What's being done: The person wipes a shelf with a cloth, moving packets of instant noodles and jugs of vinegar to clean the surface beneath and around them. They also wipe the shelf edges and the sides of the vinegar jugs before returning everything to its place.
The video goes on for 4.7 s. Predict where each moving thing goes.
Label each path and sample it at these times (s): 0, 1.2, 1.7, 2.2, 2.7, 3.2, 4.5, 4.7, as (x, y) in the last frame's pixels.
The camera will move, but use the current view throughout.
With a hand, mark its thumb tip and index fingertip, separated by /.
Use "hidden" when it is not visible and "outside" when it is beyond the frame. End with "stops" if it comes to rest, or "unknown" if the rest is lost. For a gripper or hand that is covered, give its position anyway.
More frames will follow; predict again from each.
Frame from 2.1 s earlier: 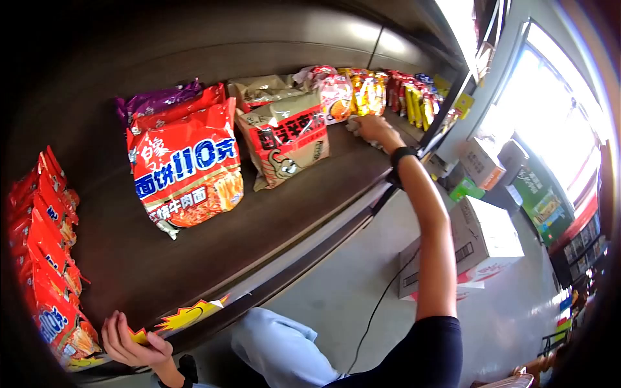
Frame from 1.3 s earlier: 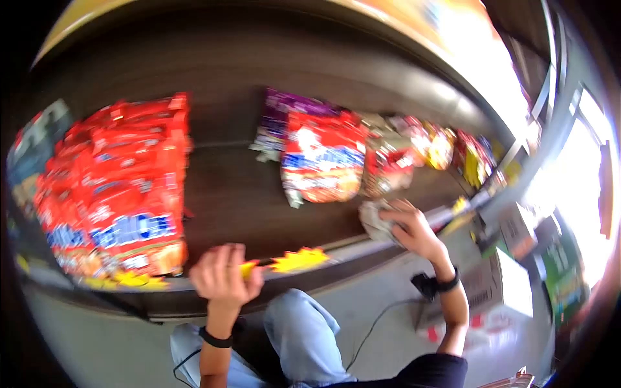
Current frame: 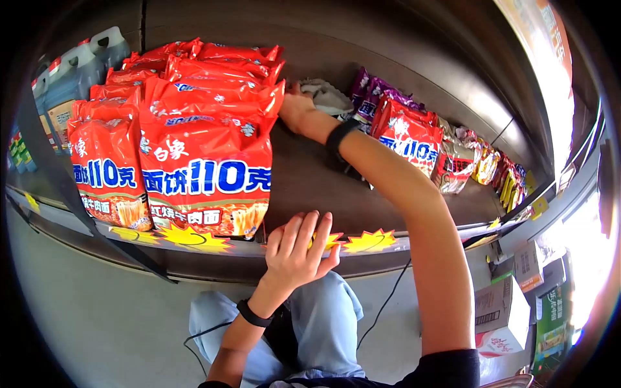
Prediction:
grey cleaning cloth: (325, 98) (448, 208) (463, 213) (463, 213) (463, 213) (463, 213) (463, 213) (450, 205)
bunch of red noodle packets: (209, 150) (209, 150) (211, 134) (219, 143) (225, 134) (309, 137) (345, 113) (345, 113)
red instant noodle packet: (238, 53) (238, 53) (238, 53) (238, 53) (238, 53) (238, 53) (215, 51) (115, 159)
left hand: (334, 244)/(326, 216) (309, 263)/(301, 250) (191, 213)/(132, 164) (231, 200)/(153, 145) (263, 194)/(196, 135) (347, 198)/(266, 133) (223, 62)/(195, 73) (112, 208)/(101, 173)
right hand: (285, 113)/(279, 108) (458, 200)/(452, 170) (181, 63)/(200, 35) (179, 80)/(194, 51) (205, 78)/(211, 51) (283, 81)/(277, 58) (448, 213)/(454, 194) (450, 212)/(457, 193)

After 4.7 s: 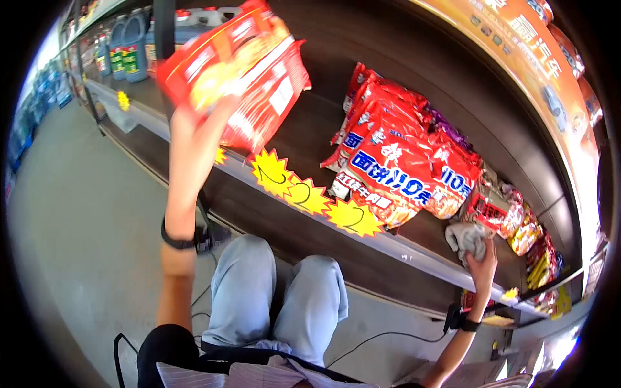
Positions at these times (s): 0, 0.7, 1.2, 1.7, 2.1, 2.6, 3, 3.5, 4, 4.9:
grey cleaning cloth: (468, 240) (257, 88) (256, 136) (320, 110) (261, 141) (316, 119) (315, 119) (187, 46) (138, 141) (165, 257)
red instant noodle packet: (238, 82) (90, 165) (105, 175) (94, 174) (91, 172) (87, 173) (107, 149) (138, 121) (139, 114) (243, 165)
left hand: (235, 92)/(231, 82) (84, 171)/(91, 159) (102, 171)/(104, 166) (98, 173)/(97, 169) (95, 173)/(91, 170) (92, 179)/(88, 175) (94, 173)/(102, 155) (110, 147)/(137, 110) (124, 160)/(145, 135) (185, 189)/(205, 158)
right hand: (469, 254)/(482, 239) (341, 138)/(381, 93) (264, 143)/(274, 129) (316, 99)/(315, 89) (276, 146)/(270, 134) (313, 113)/(311, 103) (311, 109)/(312, 107) (242, 66)/(230, 33) (169, 160)/(162, 109) (220, 200)/(206, 206)

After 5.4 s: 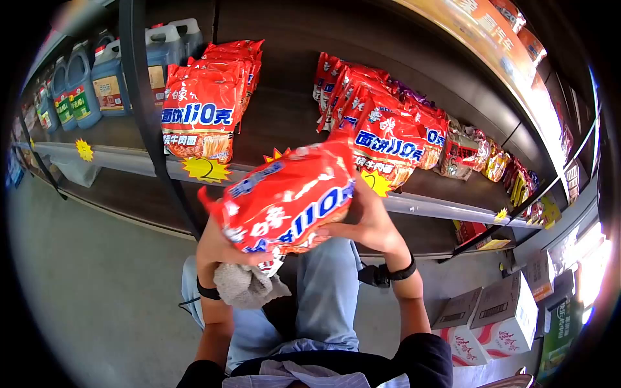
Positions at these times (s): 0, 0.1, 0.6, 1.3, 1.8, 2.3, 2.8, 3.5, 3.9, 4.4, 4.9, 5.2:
grey cleaning cloth: (247, 284) (248, 272) (223, 233) (211, 220) (137, 198) (116, 121) stops
red instant noodle packet: (286, 202) (320, 198) (360, 94) (197, 97) (202, 122) (192, 121) (202, 125) (212, 116) (222, 123) (296, 131) (314, 132) (312, 131)
bunch of red noodle packets: (209, 102) (209, 102) (209, 102) (209, 102) (209, 102) (209, 102) (209, 102) (207, 66) (210, 74) (275, 81) (301, 77) (294, 80)
left hand: (261, 253)/(246, 200) (268, 237)/(260, 193) (178, 169)/(184, 166) (189, 169)/(165, 145) (81, 201)/(90, 190) (94, 122)/(95, 119) (209, 149)/(177, 107) (221, 124)/(175, 98) (212, 103)/(181, 91) (291, 115)/(225, 99) (299, 116)/(260, 87) (103, 110)/(95, 105)
right hand: (319, 234)/(329, 167) (339, 226)/(354, 173) (372, 139)/(385, 112) (203, 105)/(222, 83) (202, 141)/(222, 123) (201, 142)/(213, 114) (263, 56)/(264, 49) (195, 54)/(215, 51) (198, 62)/(217, 52) (250, 62)/(261, 49) (270, 56)/(269, 30) (259, 35)/(248, 15)

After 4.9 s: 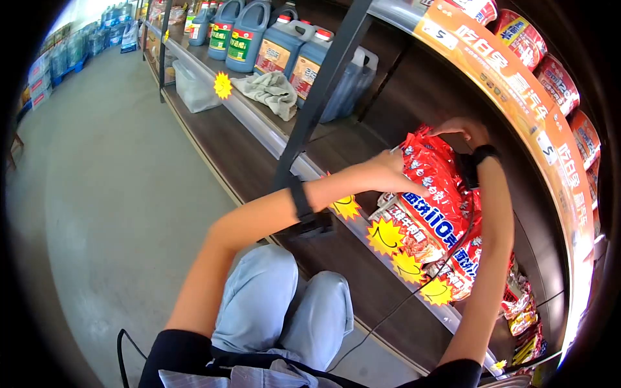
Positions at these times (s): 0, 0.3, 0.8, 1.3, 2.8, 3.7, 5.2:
grey cleaning cloth: (268, 92) (271, 92) (217, 93) (368, 154) (426, 280) (441, 142) (442, 199)
left hand: (422, 197)/(402, 154) (273, 74)/(266, 63) (234, 96)/(222, 80) (377, 153)/(386, 148) (420, 292)/(448, 256) (423, 221)/(418, 161) (419, 225)/(425, 183)
right hand: (423, 135)/(429, 111) (439, 123)/(435, 98) (400, 248)/(404, 210) (316, 290)/(321, 276) (401, 305)/(423, 260) (442, 138)/(447, 136) (456, 200)/(444, 182)

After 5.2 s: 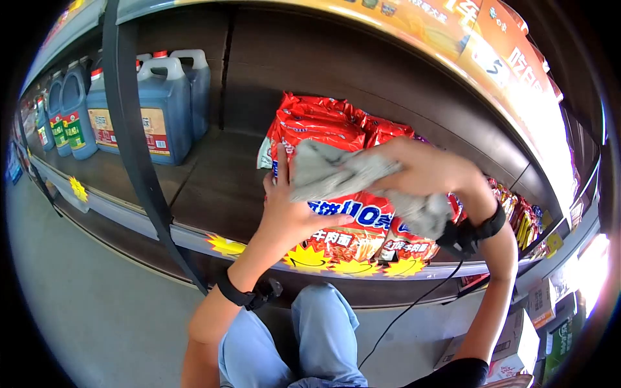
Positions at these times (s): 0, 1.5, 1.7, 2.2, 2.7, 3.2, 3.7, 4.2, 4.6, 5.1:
grey cleaning cloth: (354, 179) (326, 219) (449, 175) (378, 122) (372, 113) (430, 198) (501, 194) (437, 164) (501, 204) (460, 174)
left hand: (342, 225)/(324, 172) (328, 212)/(283, 146) (367, 224)/(343, 141) (428, 262)/(445, 234) unknown
right hand: (373, 189)/(345, 170) (379, 241)/(365, 223) (470, 186)/(467, 156) (386, 133)/(383, 132) (384, 119)/(374, 104) (456, 207)/(436, 187) (514, 191)/(510, 167) (449, 166)/(441, 154) (514, 196)/(513, 183) (470, 180)/(468, 172)

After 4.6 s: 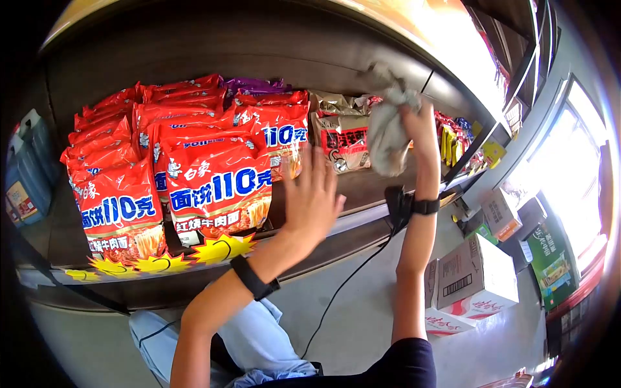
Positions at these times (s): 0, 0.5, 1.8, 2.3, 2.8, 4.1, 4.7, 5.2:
grey cleaning cloth: (388, 121) (323, 102) (385, 167) (385, 167) (385, 167) (385, 167) hidden hidden
bunch of red noodle packets: (209, 170) (209, 170) (209, 170) (194, 170) (167, 185) stops
red instant noodle packet: (118, 211) (118, 211) (118, 211) (117, 216) (99, 223) (40, 236) (30, 249) (30, 249)
bunch of red noodle packets: (102, 136) (102, 136) (102, 136) (91, 146) (65, 165) (30, 177) (39, 174) (39, 174)
left hand: (340, 197)/(331, 165) (366, 200)/(350, 167) (82, 243)/(50, 198) (97, 222)/(73, 167) (94, 277)/(54, 220) unknown
right hand: (399, 106)/(394, 89) (332, 104)/(330, 96) (265, 191)/(272, 134) (234, 192)/(233, 160) (212, 146)/(253, 50) (39, 214)/(39, 153) (90, 174)/(85, 122) (235, 182)/(205, 107)

